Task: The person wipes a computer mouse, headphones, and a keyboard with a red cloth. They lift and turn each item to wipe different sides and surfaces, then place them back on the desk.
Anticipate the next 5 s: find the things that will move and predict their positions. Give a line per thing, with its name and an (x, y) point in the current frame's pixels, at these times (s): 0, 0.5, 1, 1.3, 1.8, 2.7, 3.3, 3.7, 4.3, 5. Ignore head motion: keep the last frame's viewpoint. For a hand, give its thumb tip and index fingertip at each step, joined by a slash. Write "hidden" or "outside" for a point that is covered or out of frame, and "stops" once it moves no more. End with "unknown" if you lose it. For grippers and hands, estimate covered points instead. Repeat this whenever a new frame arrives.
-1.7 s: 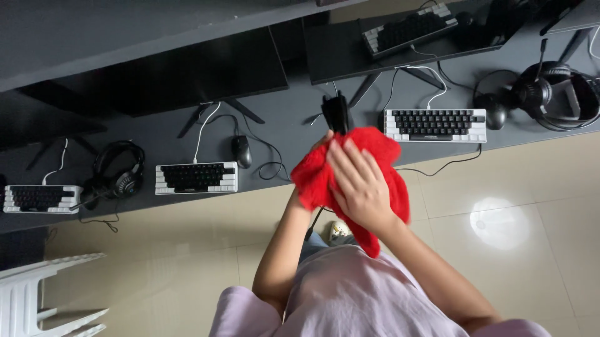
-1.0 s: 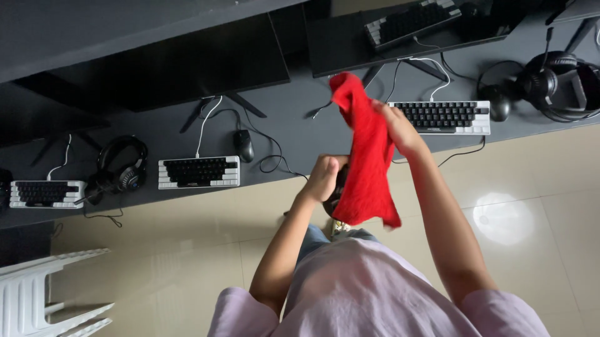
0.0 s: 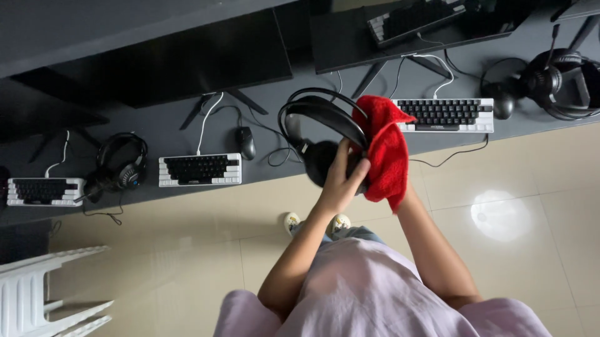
red cloth: (384, 150) (325, 175) (370, 164) (349, 183) (329, 194) (321, 178) (376, 176) (405, 154) (388, 159) (401, 158)
black headset: (323, 139) (309, 133) (334, 157) (328, 154) (341, 163) (313, 129) (339, 147) (349, 130) (424, 120) (426, 115)
left hand: (368, 165)/(355, 132) (325, 163)/(335, 145) (337, 166)/(332, 151) (325, 167)/(321, 152) (333, 185)/(317, 179) (297, 156)/(290, 144) (311, 145)/(335, 143) (320, 138)/(339, 134) (386, 144)/(379, 130) (382, 129)/(378, 120)
right hand: (365, 139)/(369, 113) (338, 188)/(326, 157) (353, 146)/(341, 138) (349, 186)/(337, 156) (325, 181)/(312, 178) (321, 205)/(319, 188) (384, 143)/(365, 134) (431, 134)/(407, 123) (382, 150)/(377, 145) (378, 176)/(383, 163)

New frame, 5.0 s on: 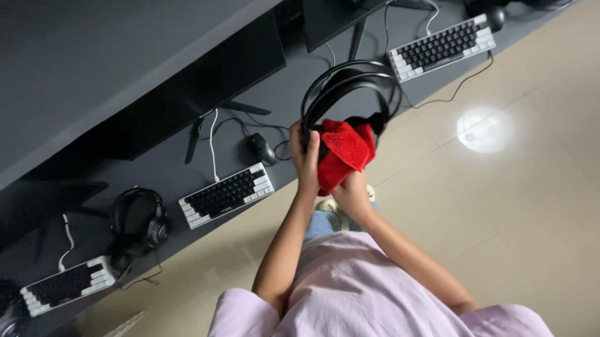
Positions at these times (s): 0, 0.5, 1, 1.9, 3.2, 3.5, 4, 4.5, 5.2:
red cloth: (343, 153) (345, 158) (369, 135) (357, 142) (356, 137) (359, 137) (359, 139) (393, 147) (350, 157)
black headset: (351, 105) (364, 112) (329, 155) (341, 157) (347, 147) (346, 149) (333, 151) (325, 126) (301, 125)
left hand: (315, 133)/(310, 122) (325, 147)/(321, 135) (336, 154)/(325, 143) (341, 172)/(331, 151) (345, 169)/(338, 155) (350, 168)/(339, 151) (327, 152)/(320, 144) (295, 113)/(298, 107) (308, 100)/(295, 105)
right hand: (329, 177)/(328, 163) (349, 149)/(342, 145) (351, 172)/(355, 140) (345, 160)/(343, 139) (348, 148)/(347, 133) (352, 153)/(350, 139) (361, 147)/(359, 141) (412, 138)/(399, 129) (360, 142)/(349, 139)

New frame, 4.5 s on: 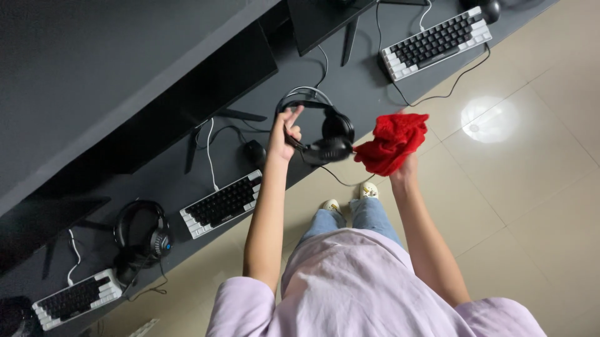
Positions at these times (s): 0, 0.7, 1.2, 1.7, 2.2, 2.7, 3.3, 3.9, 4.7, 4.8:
red cloth: (392, 143) (349, 155) (346, 153) (347, 150) (354, 161) (354, 156) (312, 156) (310, 150) (325, 136) (328, 132)
black headset: (319, 128) (297, 127) (284, 130) (146, 228) stops
black and white keyboard: (435, 44) (435, 44) (435, 44) (435, 44) (435, 44) (297, 152) (221, 223) (196, 240) (115, 297) (102, 303)
left hand: (291, 115)/(294, 108) (304, 100)/(291, 105) (305, 124)/(297, 116) (338, 153)/(336, 140) (325, 150)/(329, 149) (301, 163)/(286, 127) (311, 169)/(278, 142) (322, 191)/(270, 151) (301, 207)/(261, 170) (300, 208)/(261, 170)
right hand: (410, 133)/(397, 124) (357, 140)/(347, 137) (362, 137)/(342, 133) (351, 140)/(337, 137) (371, 147)/(352, 139) (357, 156)/(347, 145) (308, 188)/(301, 155) (297, 182)/(285, 153) (323, 144)/(317, 121) (328, 137)/(323, 116)

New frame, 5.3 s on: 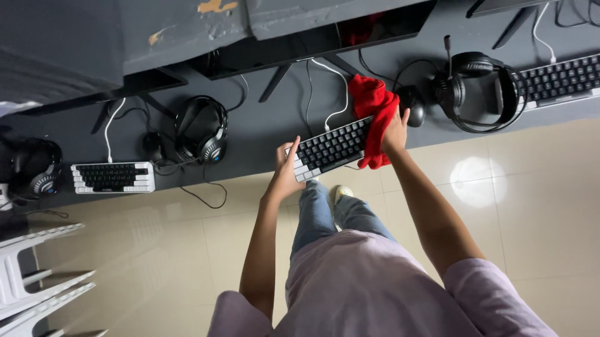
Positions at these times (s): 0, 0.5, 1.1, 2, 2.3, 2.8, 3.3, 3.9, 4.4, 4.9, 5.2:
red cloth: (377, 118) (407, 124) (439, 152) (339, 140) (343, 126) (342, 145) (343, 163) (378, 149) (407, 151) (438, 135) (393, 128)
black and white keyboard: (337, 148) (341, 141) (346, 136) (319, 142) (316, 143) (328, 144) (330, 153) (309, 148) (315, 138) (297, 139) (297, 139)
white keyboard cable: (343, 86) (343, 86) (343, 86) (343, 86) (343, 86) (343, 86) (343, 86) (343, 86) (343, 86) (343, 86) (349, 74)
left hand: (305, 181)/(297, 137) (305, 167)/(300, 127) (354, 152)/(361, 105) (339, 157)/(314, 119) (333, 167)/(313, 128) (337, 174)/(321, 115) (339, 187)/(333, 123) (321, 172)/(337, 128) (333, 155)/(340, 111) (355, 118)/(350, 84) (342, 104)/(339, 90)
right hand: (379, 121)/(384, 104) (425, 125)/(417, 109) (425, 150)/(427, 124) (328, 140)/(334, 112) (331, 142)/(338, 118) (342, 148)/(328, 142) (346, 145)/(333, 143) (397, 140)/(384, 133) (444, 149)/(433, 139) (468, 135)/(460, 119) (415, 117)/(400, 105)

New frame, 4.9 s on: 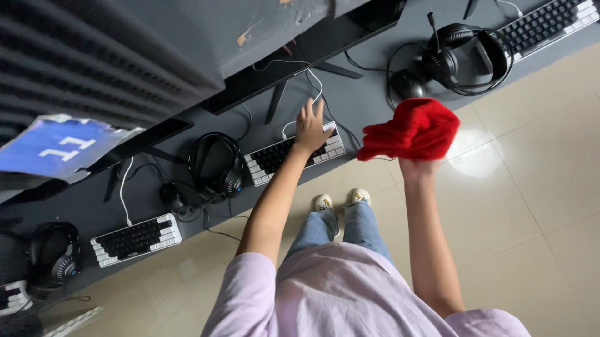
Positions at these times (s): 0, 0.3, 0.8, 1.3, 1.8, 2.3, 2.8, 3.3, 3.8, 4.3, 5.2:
red cloth: (412, 131) (368, 134) (316, 128) (301, 124) (312, 142) (316, 138) (320, 136) (327, 142) (343, 131) (341, 129) (294, 144)
white keyboard cable: (318, 92) (311, 97) (290, 126) (274, 126) (274, 97) (278, 104) (270, 121) (265, 131) (286, 102) (245, 133) (245, 133)
black mouse cable: (356, 142) (356, 142) (356, 142) (356, 142) (356, 142) (356, 142) (356, 142) (356, 142) (356, 142) (241, 138) (188, 211)
left hand: (332, 130)/(319, 98) (316, 119)/(310, 106) (293, 135)/(294, 135) (274, 124)/(275, 121) (286, 113)/(286, 111) (284, 116)/(284, 114) (280, 112)/(281, 111) (267, 117)/(261, 110) (306, 123)/(306, 122) (307, 120)/(308, 121) (275, 147)/(273, 144)
right hand: (441, 125)/(429, 112) (386, 118)/(370, 110) (296, 97)/(289, 95) (293, 97)/(288, 97) (283, 141)/(278, 135) (286, 132)/(283, 123) (292, 135)/(290, 131) (294, 137)/(292, 129) (359, 116)/(341, 112) (346, 108)/(330, 108) (288, 120)/(280, 122)

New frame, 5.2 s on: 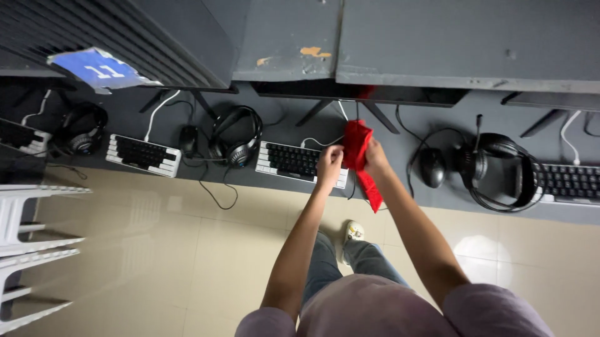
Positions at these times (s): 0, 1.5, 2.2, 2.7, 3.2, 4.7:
red cloth: (359, 157) (381, 197) (384, 189) (387, 181) (403, 189) (385, 196)
black mouse cable: (352, 187) (416, 209) (447, 224) (375, 208) (390, 235) (397, 213)
left hand: (343, 152)/(342, 148) (311, 133)/(321, 128) (340, 141)/(348, 149) (365, 186)/(368, 181) (385, 175)/(384, 175) (396, 209)/(393, 204)
right hand: (366, 134)/(357, 132) (387, 193)/(382, 191) (393, 187)/(391, 178) (399, 169)/(395, 163) (426, 187)/(421, 178) (401, 184)/(396, 180)

